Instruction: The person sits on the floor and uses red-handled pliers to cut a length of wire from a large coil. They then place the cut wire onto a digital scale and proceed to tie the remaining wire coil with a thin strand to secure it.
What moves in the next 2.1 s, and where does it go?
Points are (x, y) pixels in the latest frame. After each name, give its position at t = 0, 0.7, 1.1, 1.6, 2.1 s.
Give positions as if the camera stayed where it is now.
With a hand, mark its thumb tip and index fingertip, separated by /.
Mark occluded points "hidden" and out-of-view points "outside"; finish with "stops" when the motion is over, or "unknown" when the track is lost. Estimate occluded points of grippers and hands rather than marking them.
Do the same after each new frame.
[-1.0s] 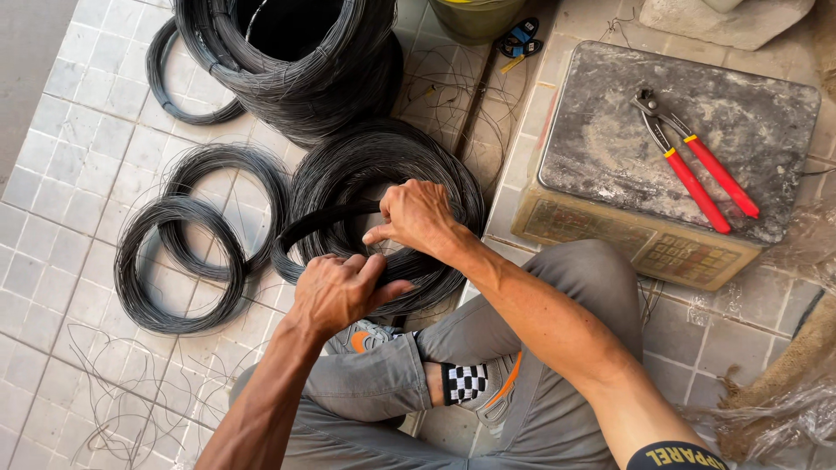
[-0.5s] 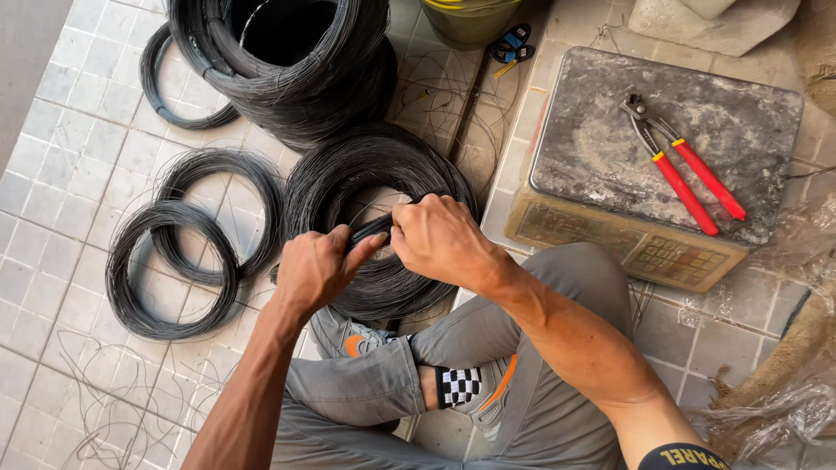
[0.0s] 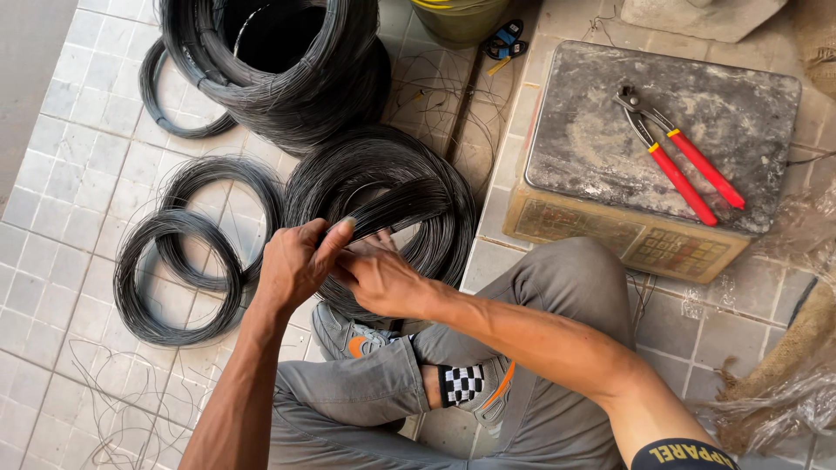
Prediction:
small black wire coil: (363, 225) (361, 224) (360, 254) (376, 262) (375, 238)
left hand: (349, 226)/(328, 251) (341, 204)/(322, 239) (367, 292)/(357, 258) (397, 301)/(376, 268) (380, 257)/(362, 238)
right hand: (332, 271)/(337, 271) (326, 320)/(356, 339) (364, 217)/(382, 215) (361, 236)/(404, 227) (383, 171)/(412, 187)

